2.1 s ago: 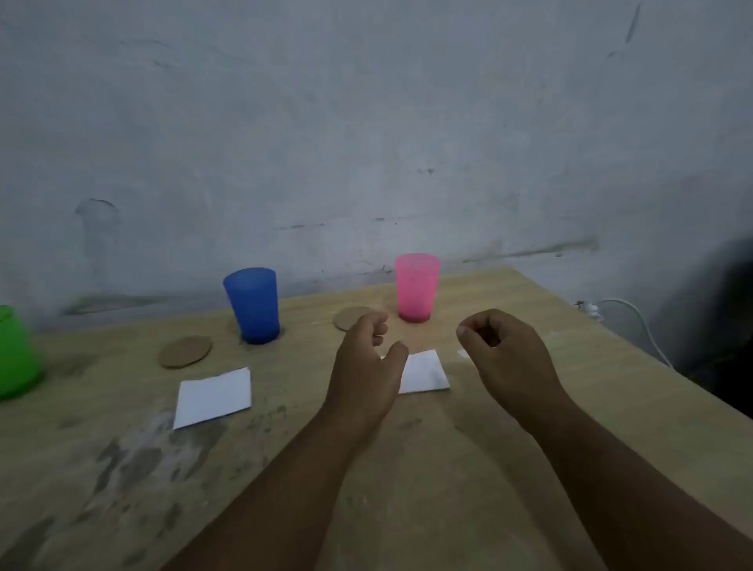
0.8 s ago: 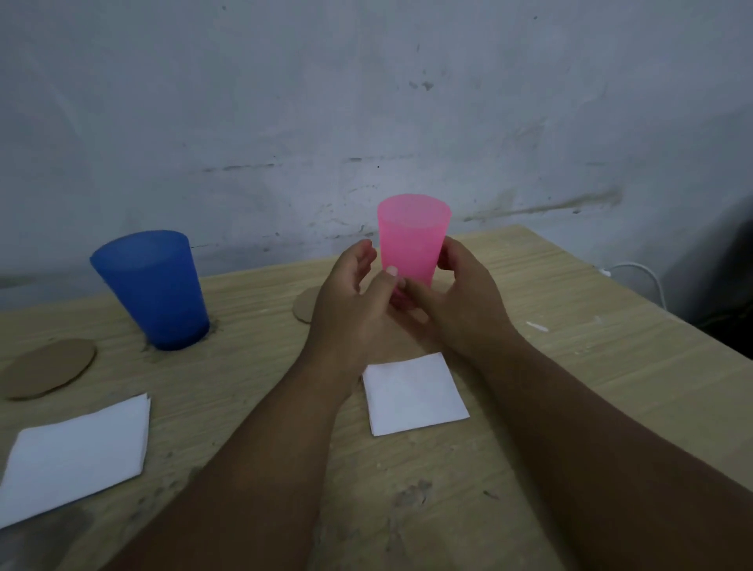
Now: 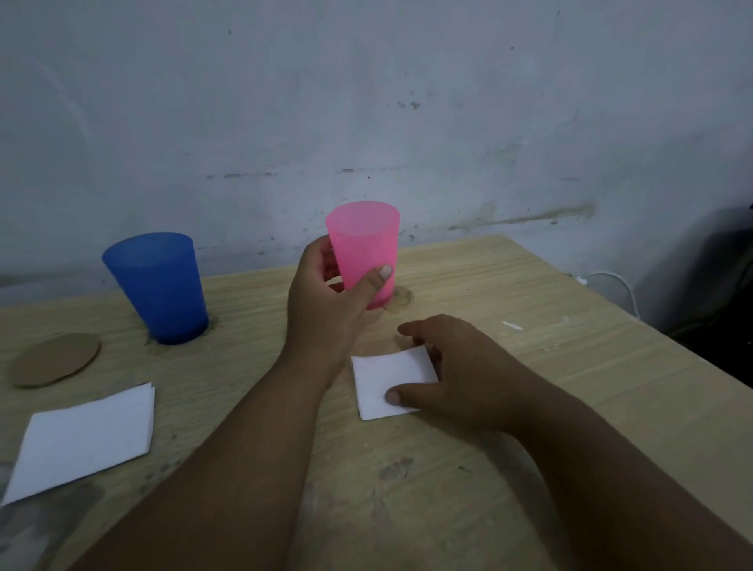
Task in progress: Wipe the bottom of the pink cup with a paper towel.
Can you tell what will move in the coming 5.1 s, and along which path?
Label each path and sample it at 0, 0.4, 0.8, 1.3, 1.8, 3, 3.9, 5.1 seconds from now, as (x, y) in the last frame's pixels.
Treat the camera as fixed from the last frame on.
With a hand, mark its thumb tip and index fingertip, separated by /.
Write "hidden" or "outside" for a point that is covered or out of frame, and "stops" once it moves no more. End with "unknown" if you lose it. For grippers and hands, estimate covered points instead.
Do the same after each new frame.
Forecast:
pink plastic cup: (365, 253) (357, 254) (376, 257) (382, 257) (372, 254) (377, 249) (365, 246) (360, 241)
white paper towel: (397, 381) (441, 317) (420, 278) (420, 289) (411, 295) (416, 303) (419, 286) (416, 298)
left hand: (386, 263)/(345, 232) (380, 262)/(341, 237) (398, 267)/(365, 233) (401, 275)/(364, 233) (393, 268)/(355, 233) (399, 267)/(359, 229) (388, 261)/(347, 228) (386, 256)/(342, 227)
right hand: (386, 391)/(396, 321) (444, 301)/(446, 306) (425, 274)/(402, 278) (422, 285)/(400, 286) (419, 296)/(402, 296) (425, 299)/(394, 296) (435, 288)/(418, 280) (407, 292)/(406, 286)

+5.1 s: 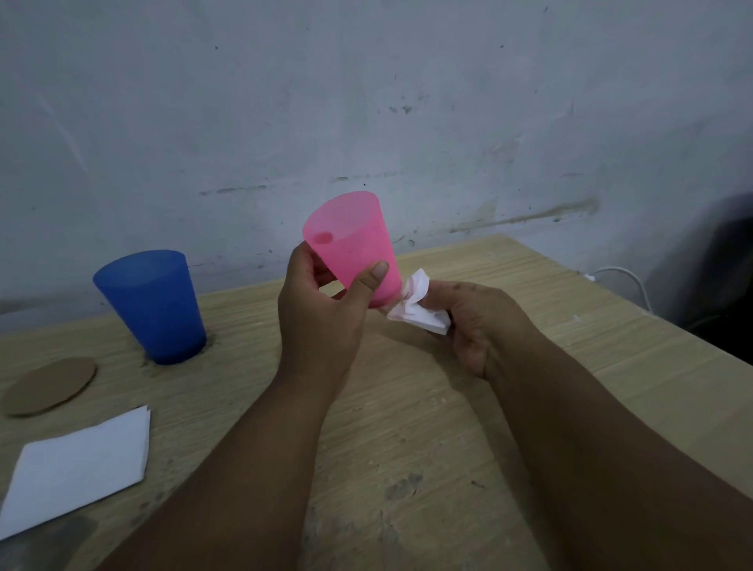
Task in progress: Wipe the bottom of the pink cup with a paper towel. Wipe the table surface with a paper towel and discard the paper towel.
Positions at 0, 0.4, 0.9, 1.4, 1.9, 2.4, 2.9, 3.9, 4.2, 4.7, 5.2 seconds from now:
pink plastic cup: (354, 247) (375, 253) (379, 253) (375, 255) (388, 262) (434, 266) (499, 272) stops
white paper towel: (419, 304) (406, 318) (410, 323) (422, 322) (462, 301) (529, 316) (536, 319) (390, 345) (378, 348) (418, 298) (399, 288)
left hand: (384, 262)/(338, 235) (400, 270)/(359, 238) (403, 269)/(364, 239) (398, 275)/(359, 238) (410, 283)/(376, 247) (461, 289)/(420, 248) (521, 288)/(479, 250) (334, 303)/(331, 292) (334, 299)/(317, 281) (333, 296)/(315, 276) (332, 295)/(310, 272)
right hand: (409, 298)/(408, 292) (404, 309)/(387, 290) (412, 321)/(390, 297) (433, 337)/(401, 311) (474, 318)/(453, 295) (538, 283)/(525, 301) (550, 289)/(538, 310) (389, 331)/(380, 329) (369, 347)/(366, 349) (413, 294)/(410, 298) (414, 285)/(413, 295)

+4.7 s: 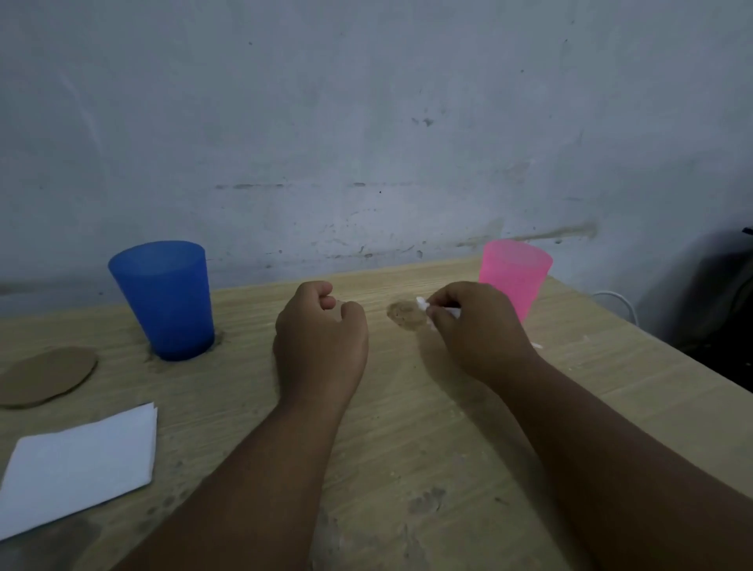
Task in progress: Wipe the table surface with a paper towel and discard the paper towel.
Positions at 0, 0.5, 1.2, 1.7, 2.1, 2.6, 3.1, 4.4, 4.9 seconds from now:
white paper towel: (434, 307) (411, 297) (400, 290) (387, 294) (394, 289) (386, 293) (390, 294) (389, 307) (401, 314)
left hand: (352, 300)/(332, 279) (351, 299)/(327, 275) (352, 300)/(319, 272) (350, 301)/(322, 275) (351, 301)/(326, 276) (349, 301)/(328, 280) (349, 301)/(331, 279) (403, 386)/(295, 333) (402, 386)/(296, 338)
right hand: (430, 303)/(425, 307) (425, 295)/(426, 304) (410, 308)/(401, 286) (395, 300)/(381, 288) (394, 289)/(411, 316) (383, 288)/(416, 310) (391, 286)/(415, 308) (396, 323)/(380, 308) (412, 326)/(392, 310)

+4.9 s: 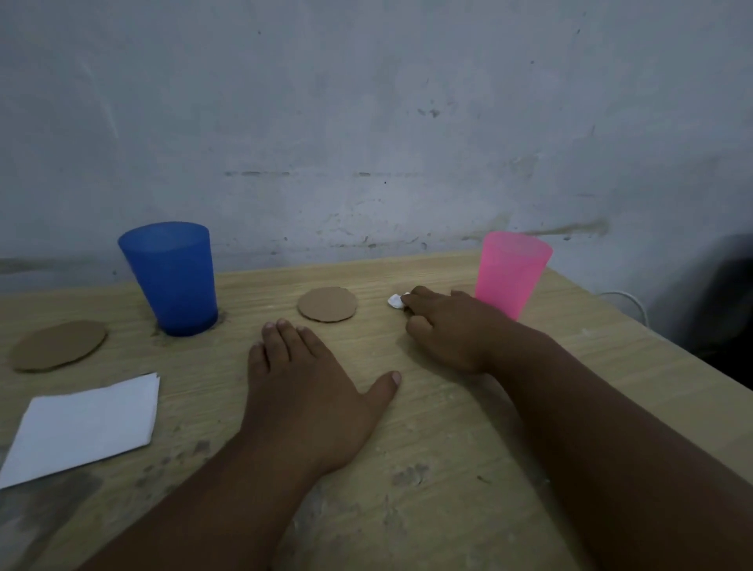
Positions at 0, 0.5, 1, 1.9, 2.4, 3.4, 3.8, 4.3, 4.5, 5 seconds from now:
white paper towel: (399, 301) (407, 304) (389, 315) (409, 291) (391, 293) (410, 306) (386, 308) (387, 320) (391, 324) (430, 326)
left hand: (395, 369)/(295, 320) (393, 369)/(295, 320) (391, 370)/(295, 321) (391, 369)/(295, 321) (391, 368)/(295, 320) (389, 368)/(295, 320) (398, 367)/(313, 328) (397, 372)/(303, 308) stops
right hand: (409, 313)/(391, 298) (407, 316)/(401, 298) (414, 326)/(401, 320) (417, 286)/(408, 286) (378, 305)/(382, 287) (400, 324)/(416, 318) (384, 317)/(377, 304) (408, 333)/(378, 319) (402, 327)/(381, 326) (432, 311)/(418, 311)

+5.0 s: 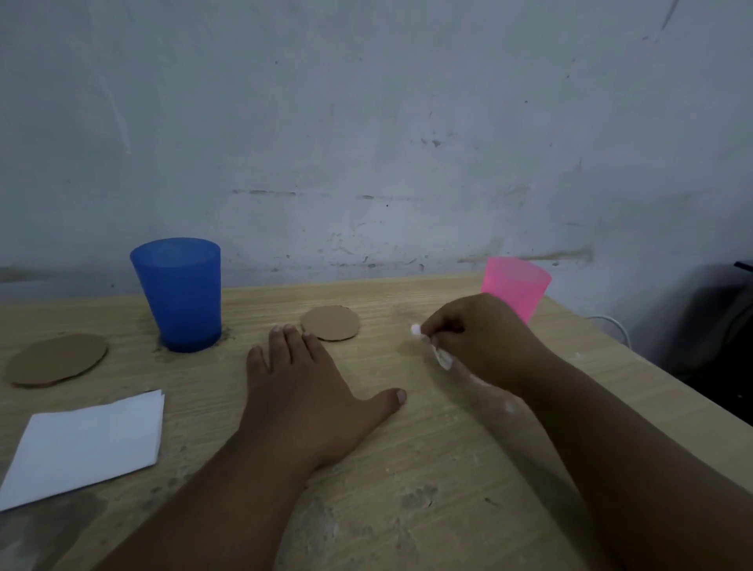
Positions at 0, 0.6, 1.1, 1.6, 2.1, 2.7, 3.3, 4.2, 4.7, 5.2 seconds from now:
white paper towel: (433, 346) (421, 326) (431, 344) (423, 325) (393, 301) (403, 324) (399, 337) (406, 363) (496, 384) outside
left hand: (402, 390)/(304, 324) (402, 388)/(304, 324) (402, 389)/(305, 325) (402, 386)/(303, 325) (402, 386)/(303, 324) (404, 386)/(305, 325) (404, 384)/(307, 326) (386, 382)/(307, 325) (391, 383)/(309, 334) outside
right hand: (435, 331)/(421, 331) (435, 315)/(412, 300) (439, 337)/(429, 337) (428, 320)/(424, 325) (401, 299)/(400, 304) (410, 319)/(401, 317) (403, 338)/(391, 335) (416, 364)/(398, 363) (514, 384)/(500, 385) outside

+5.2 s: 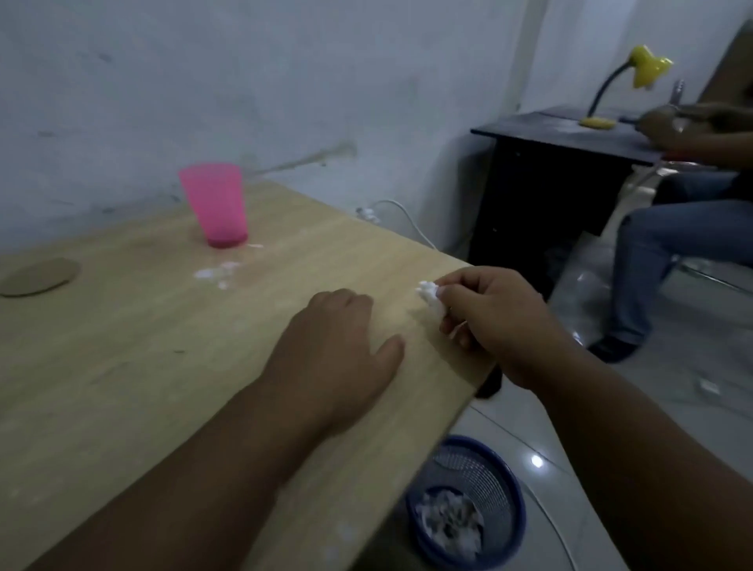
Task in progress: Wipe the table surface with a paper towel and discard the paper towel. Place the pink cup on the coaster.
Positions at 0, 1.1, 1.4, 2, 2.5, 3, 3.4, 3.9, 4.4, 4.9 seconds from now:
pink plastic cup: (216, 205) (216, 205) (216, 205) (220, 205) (205, 208) (178, 209) (84, 208) (75, 222) (58, 224) (58, 224)
round cardboard coaster: (39, 278) (39, 278) (39, 278) (62, 274) (79, 272) (93, 266) (97, 264) stops
left hand: (405, 334)/(373, 305) (384, 296)/(371, 277) (235, 278)/(232, 266) (105, 264)/(78, 237) (94, 273)/(22, 244) (88, 274)/(66, 258) (63, 285)/(37, 245) (60, 274)/(51, 250) outside outside
right hand: (433, 285)/(427, 302) (397, 260)/(407, 288) (274, 246)/(287, 250) (191, 226)/(238, 196) (185, 225)/(220, 199) (159, 229)/(194, 198) (63, 228)/(109, 198) (62, 248)/(101, 206) outside outside

